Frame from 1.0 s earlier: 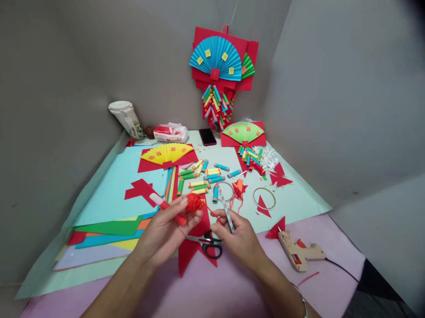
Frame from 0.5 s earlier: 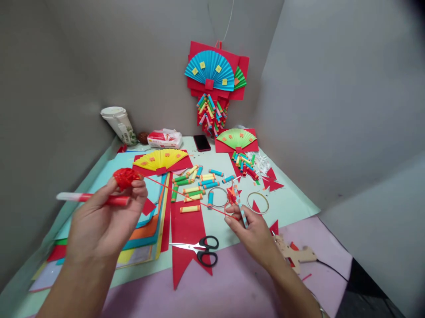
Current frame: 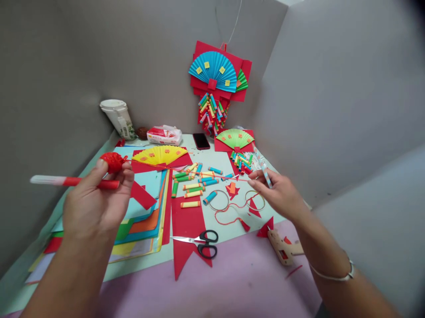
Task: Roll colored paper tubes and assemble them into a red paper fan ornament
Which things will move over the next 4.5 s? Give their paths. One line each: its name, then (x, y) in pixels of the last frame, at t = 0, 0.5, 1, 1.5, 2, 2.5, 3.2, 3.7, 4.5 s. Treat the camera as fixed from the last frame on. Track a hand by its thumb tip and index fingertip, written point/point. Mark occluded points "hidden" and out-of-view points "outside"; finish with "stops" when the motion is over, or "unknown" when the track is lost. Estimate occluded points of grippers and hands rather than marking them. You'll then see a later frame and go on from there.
red yarn ball: (112, 163) (191, 194) (193, 194) (206, 208) (208, 204) (205, 192) (215, 185) (218, 181) (212, 180)
red marker with white cap: (75, 182) (165, 199) (178, 202) (178, 214) (179, 206) (175, 197) (210, 191) (191, 180) (176, 179)
light blue patterned pencil: (263, 168) (240, 174) (214, 209) (219, 203) (223, 196) (227, 197) (240, 186) (237, 179) (228, 187)
left hand: (113, 164)/(106, 162) (191, 190)/(189, 187) (197, 196)/(192, 192) (203, 210)/(202, 206) (207, 207)/(206, 203) (204, 198)/(203, 193) (219, 189)/(216, 183) (214, 184)/(220, 179) (206, 182)/(215, 176)
right hand: (251, 180)/(250, 180) (228, 186)/(225, 177) (203, 215)/(203, 219) (211, 208)/(212, 220) (214, 206)/(215, 218) (217, 210)/(219, 220) (228, 201)/(228, 208) (230, 192)/(227, 193) (224, 189)/(217, 195)

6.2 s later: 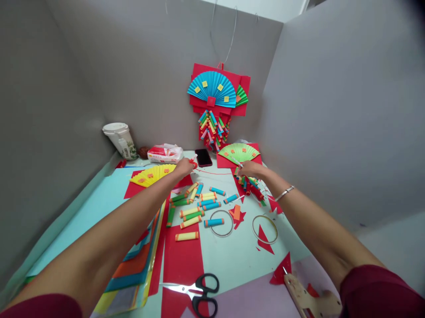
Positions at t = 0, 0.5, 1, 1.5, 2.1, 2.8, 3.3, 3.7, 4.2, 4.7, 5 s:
red marker with white cap: (186, 158) (196, 164) (184, 150) (160, 193) (184, 203) (188, 207) (190, 205) (187, 204) (185, 203) (185, 204) (187, 206)
light blue patterned pencil: (239, 163) (229, 168) (236, 164) (231, 177) (215, 190) (212, 193) stops
left hand: (196, 161)/(193, 160) (198, 167)/(194, 164) (193, 153)/(191, 153) (182, 193)/(181, 199) (201, 201)/(196, 210) (200, 208)/(192, 216) (198, 207)/(193, 217) (197, 204)/(190, 216) (196, 204)/(191, 211) (196, 203)/(191, 212) (200, 208)/(195, 213)
right hand: (239, 177)/(241, 175) (228, 178)/(230, 177) (232, 175)/(234, 172) (227, 184)/(230, 182) (204, 205)/(203, 201) (201, 203)/(201, 206) stops

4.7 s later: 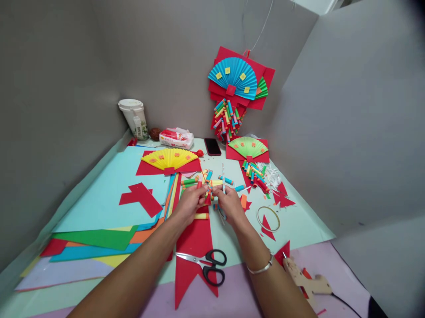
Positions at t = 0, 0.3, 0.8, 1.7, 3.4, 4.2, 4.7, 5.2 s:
light blue patterned pencil: (224, 181) (224, 181) (224, 180) (221, 181) (227, 179) (234, 179) (233, 179) (230, 183)
left hand: (210, 186)/(204, 193) (214, 191)/(208, 195) (210, 191)/(204, 196) (208, 191)/(200, 197) (212, 183)/(207, 191) (214, 187)/(214, 193) (212, 190)/(212, 190) (208, 182)/(205, 183)
right hand: (214, 188)/(214, 194) (215, 188)/(213, 192) (216, 188)/(213, 192) (214, 185)/(214, 194) (219, 183)/(218, 190) (224, 179)/(223, 186) (225, 179)/(224, 186) (224, 184)/(222, 191)

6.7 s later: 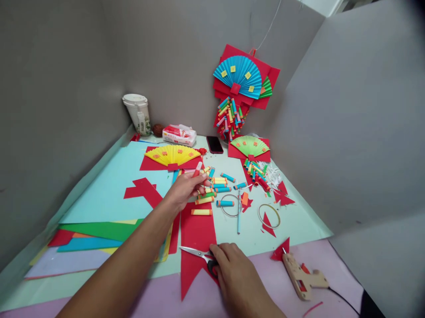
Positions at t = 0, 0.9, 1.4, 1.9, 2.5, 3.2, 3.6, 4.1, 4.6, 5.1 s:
black-handled scissors: (205, 256) (220, 225) (220, 224) (218, 222) (217, 219) (216, 216) (215, 216) (220, 244) (201, 275) (204, 273)
right hand: (225, 267)/(209, 250) (224, 234)/(214, 223) (226, 230)/(213, 223) (223, 229)/(212, 223) (221, 225)/(211, 219) (217, 220)/(210, 213) (215, 220)/(210, 214) (218, 254)/(214, 234) (214, 283)/(205, 287) (213, 196)/(210, 191)

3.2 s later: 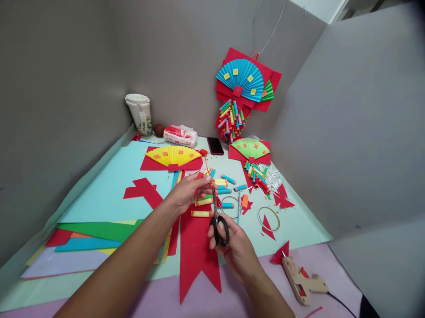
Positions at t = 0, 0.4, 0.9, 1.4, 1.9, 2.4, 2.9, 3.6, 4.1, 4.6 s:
black-handled scissors: (216, 218) (216, 218) (221, 247) (200, 278) (204, 276) stops
left hand: (213, 179)/(212, 181) (212, 178)/(212, 180) (209, 176)/(210, 179) (211, 176)/(210, 181) (212, 180)/(213, 182) (212, 176)/(205, 180) (219, 180)/(211, 187) (220, 180)/(210, 187) (221, 182)/(212, 188) (222, 182)/(212, 188)
right hand: (218, 222)/(210, 215) (216, 222)/(210, 216) (218, 257)/(214, 236) (213, 286)/(204, 291) (213, 198)/(210, 193) (220, 189)/(218, 189) (222, 191)/(220, 188) (220, 192)/(217, 189) (219, 192)/(216, 191) (218, 192)/(215, 193)

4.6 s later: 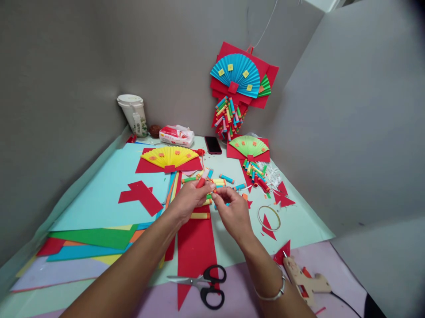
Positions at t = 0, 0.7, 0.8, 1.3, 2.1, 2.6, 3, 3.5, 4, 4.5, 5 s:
red marker with white cap: (201, 183) (202, 182) (201, 182) (199, 182) (199, 181) (200, 183) (202, 183) (202, 184) (201, 184) (204, 185) (208, 188)
left hand: (219, 184)/(208, 190) (219, 189)/(214, 187) (219, 188)/(215, 187) (217, 186)/(214, 184) (216, 184)/(211, 186) (216, 188)/(213, 187) (214, 189)/(213, 189) (214, 188)/(213, 187) (214, 187)/(213, 188) (214, 189)/(214, 190) (213, 192)/(210, 198)

